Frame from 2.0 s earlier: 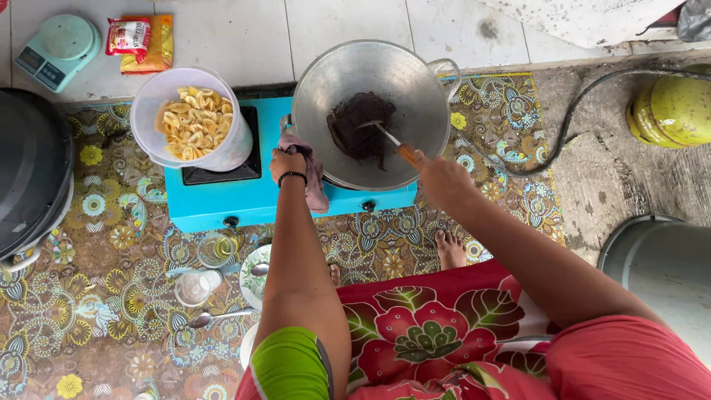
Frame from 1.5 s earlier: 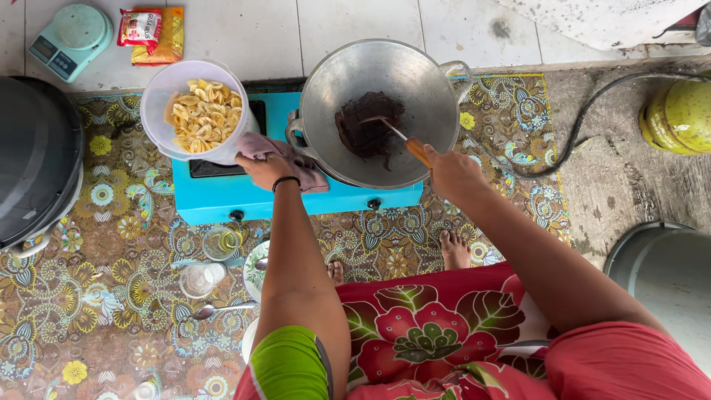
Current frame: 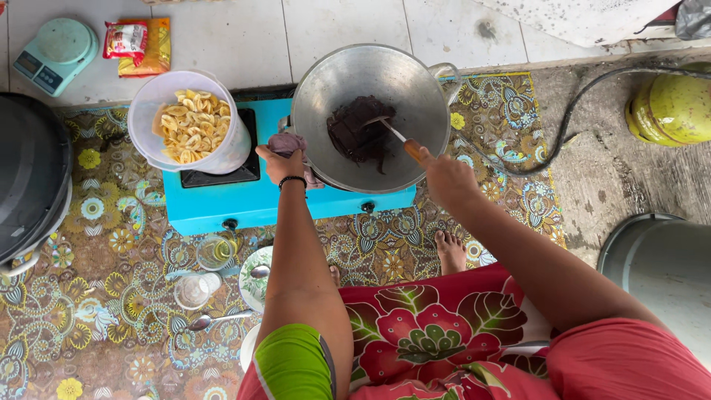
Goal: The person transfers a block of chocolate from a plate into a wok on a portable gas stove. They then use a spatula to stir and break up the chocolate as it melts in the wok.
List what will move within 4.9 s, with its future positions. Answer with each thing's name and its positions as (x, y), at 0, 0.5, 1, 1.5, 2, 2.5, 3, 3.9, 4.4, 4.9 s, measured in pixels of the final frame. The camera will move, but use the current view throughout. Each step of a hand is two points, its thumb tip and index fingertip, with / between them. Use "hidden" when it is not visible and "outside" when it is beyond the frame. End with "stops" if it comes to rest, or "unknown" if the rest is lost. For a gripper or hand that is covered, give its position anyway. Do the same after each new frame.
metal spatula with wooden handle: (400, 137) (386, 144) (388, 142) (390, 145) (392, 141) (395, 144) (394, 143) (421, 123) (395, 128) (392, 140)
right hand: (436, 174)/(426, 149) (422, 182)/(409, 158) (422, 180)/(412, 156) (425, 183)/(414, 159) (430, 175)/(417, 153) (434, 176)/(421, 153) (429, 178)/(417, 155) (447, 143)/(449, 139) (432, 157)/(429, 138) (427, 169)/(420, 152)

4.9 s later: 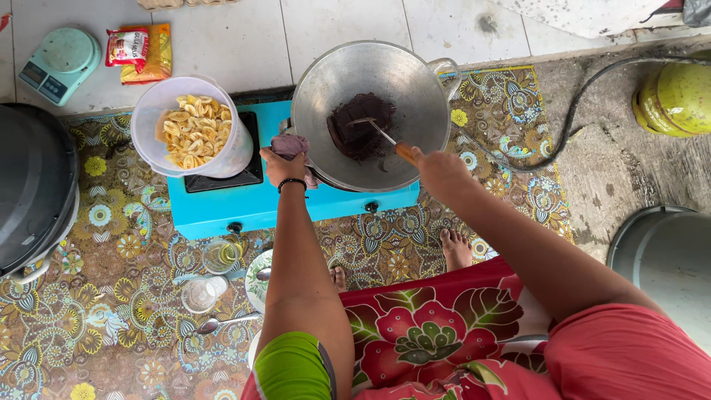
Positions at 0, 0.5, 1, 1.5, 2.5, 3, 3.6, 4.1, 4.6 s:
metal spatula with wooden handle: (391, 140) (398, 124) (395, 116) (406, 110) (378, 87) (388, 113) (394, 142) (395, 139) (403, 143)
mauve cloth: (291, 149) (291, 149) (291, 149) (288, 148) (286, 146) (287, 146) (288, 146) (280, 152) (263, 167)
left hand: (300, 154)/(273, 150) (301, 154)/(274, 151) (300, 153)/(273, 151) (300, 153)/(272, 151) (295, 153)/(269, 149) (295, 151)/(268, 147) (301, 150)/(270, 148) (284, 149)/(261, 155) (243, 159)/(230, 175)
right hand: (428, 168)/(420, 150) (424, 141)/(425, 126) (424, 143)/(421, 123) (438, 129)/(435, 113) (415, 92)/(405, 77) (429, 136)/(416, 115) (429, 170)/(425, 150) (423, 169)/(424, 151) (426, 174)/(427, 157)

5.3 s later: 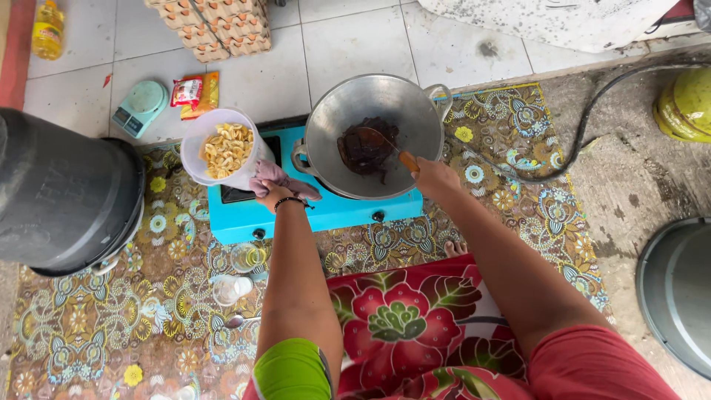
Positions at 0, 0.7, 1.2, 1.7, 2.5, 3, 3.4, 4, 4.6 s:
metal spatula with wooden handle: (397, 150) (388, 145) (384, 151) (392, 143) (388, 150) (391, 134) (398, 126) (381, 96) (363, 109)
mauve cloth: (281, 181) (289, 160) (292, 159) stops
left hand: (264, 180)/(259, 194) (303, 151)/(281, 163) (310, 160)/(286, 163) (307, 160)/(284, 162) stops
right hand: (414, 172)/(420, 159) (414, 169)/(415, 150) (411, 180)/(410, 162) (415, 166)/(419, 154) (413, 177)/(413, 163) (412, 160)/(416, 144) (423, 149)/(426, 138) (408, 90)/(407, 84) (400, 96)/(399, 103)

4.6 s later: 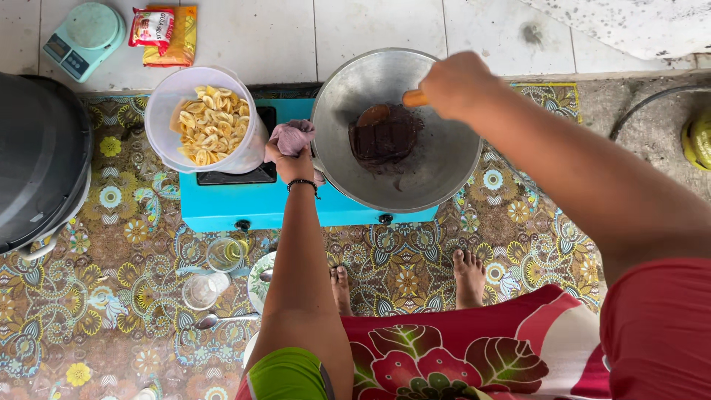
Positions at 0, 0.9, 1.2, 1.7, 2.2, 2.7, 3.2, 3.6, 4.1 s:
metal spatula with wooden handle: (400, 103) (423, 155) (431, 162) (430, 185) (434, 159) (430, 161) stops
right hand: (453, 95)/(449, 102) (468, 193)/(452, 170) (480, 199)/(465, 174) (480, 224)/(460, 197) (477, 204)/(467, 174) (472, 201)/(461, 176) (464, 199)/(456, 174) stops

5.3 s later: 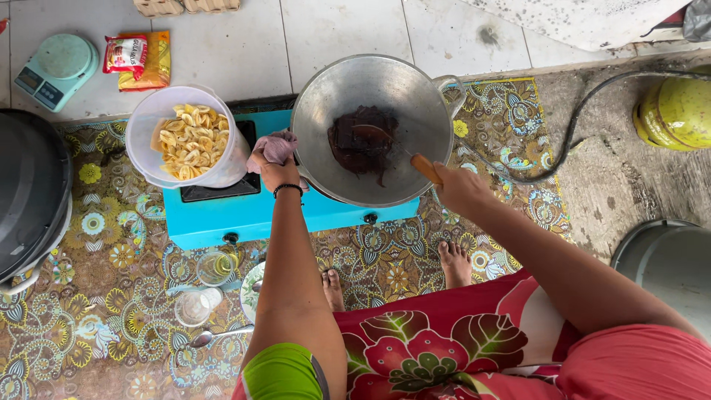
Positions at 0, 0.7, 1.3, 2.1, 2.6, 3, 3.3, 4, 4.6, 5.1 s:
metal spatula with wooden handle: (404, 153) (397, 153) (409, 145) (396, 150) (410, 138) (414, 132) (403, 120) (380, 116) (398, 152) (399, 153)
right hand: (440, 184)/(436, 164) (428, 183)/(426, 165) (440, 173)/(440, 159) (425, 184)/(424, 165) (446, 168)/(445, 157) (441, 159)/(444, 150) (435, 133)/(435, 131) (412, 147)/(406, 124) (443, 179)/(425, 159) (443, 179)/(428, 161)

